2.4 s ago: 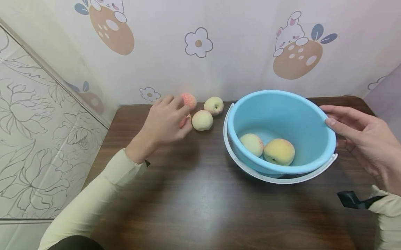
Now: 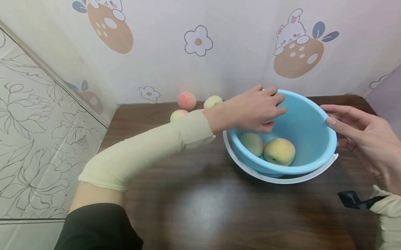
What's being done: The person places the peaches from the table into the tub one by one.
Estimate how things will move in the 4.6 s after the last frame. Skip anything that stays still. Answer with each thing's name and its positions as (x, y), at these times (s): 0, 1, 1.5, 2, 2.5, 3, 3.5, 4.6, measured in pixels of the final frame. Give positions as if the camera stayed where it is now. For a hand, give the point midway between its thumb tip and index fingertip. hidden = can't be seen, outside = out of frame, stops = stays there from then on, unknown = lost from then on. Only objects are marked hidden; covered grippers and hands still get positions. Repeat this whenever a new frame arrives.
red-blushed peach: hidden (267, 125) (267, 134) stops
left hand: (279, 117) (270, 113) (272, 105) (254, 95) (229, 94) (209, 101) (198, 110) (197, 121)

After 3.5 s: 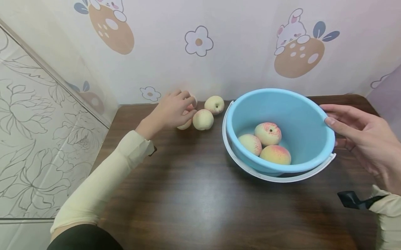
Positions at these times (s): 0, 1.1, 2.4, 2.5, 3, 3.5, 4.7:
large pale yellow peach: (183, 122) (183, 119) (180, 114) (181, 114) (185, 110) (194, 106) (236, 102)
left hand: (199, 110) (198, 121) (193, 115) (193, 114) (200, 110) (207, 104) (253, 100)

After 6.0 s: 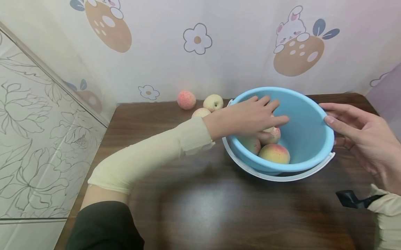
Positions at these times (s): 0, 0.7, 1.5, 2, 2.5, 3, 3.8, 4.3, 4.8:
large pale yellow peach: (263, 125) (258, 126) (258, 123) (254, 122) stops
pale peach with pink speckles: (201, 115) (201, 115) (201, 115) (201, 115) (201, 115) (201, 115) (201, 115) (200, 122) (200, 125)
left hand: (287, 128) (277, 128) (281, 121) (263, 93) (231, 90) (220, 103) (218, 114) (217, 118) (218, 123)

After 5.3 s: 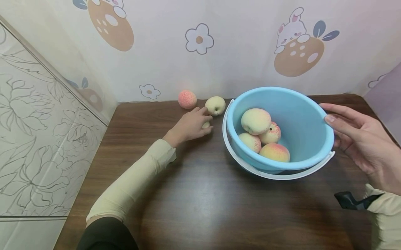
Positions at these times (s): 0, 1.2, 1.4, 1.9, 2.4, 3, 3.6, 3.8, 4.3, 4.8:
pale peach with pink speckles: (202, 124) (201, 107) (204, 104) (213, 99) (224, 94) (242, 100) (261, 115) (265, 120) (268, 135) (266, 144)
left hand: (217, 125) (216, 107) (219, 103) (229, 97) (243, 94) (259, 102) (278, 118) (284, 125) (288, 143) (286, 158)

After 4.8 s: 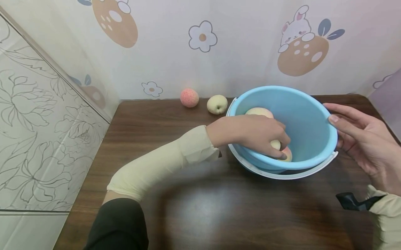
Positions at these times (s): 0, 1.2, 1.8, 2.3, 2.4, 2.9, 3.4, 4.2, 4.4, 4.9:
pale peach with pink speckles: (269, 142) (261, 146) stops
left hand: (289, 156) (286, 125) (265, 89) (242, 82) (240, 82) (236, 84) (237, 88) (235, 99) stops

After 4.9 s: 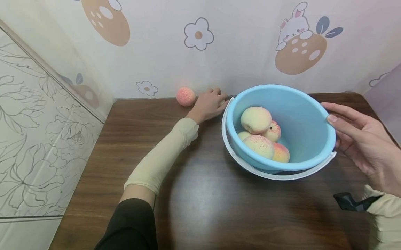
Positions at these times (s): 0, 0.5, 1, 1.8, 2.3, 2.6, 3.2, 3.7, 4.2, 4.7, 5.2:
pale yellow-green peach: hidden (212, 106) (205, 104) (208, 104) (219, 107) (227, 108) (257, 116) (277, 120) (284, 130) (292, 138) (298, 141)
left hand: (234, 100) (227, 103) (221, 102) (227, 101) (237, 104) (246, 107) (273, 112) (296, 120) (305, 131) (315, 143) (322, 149)

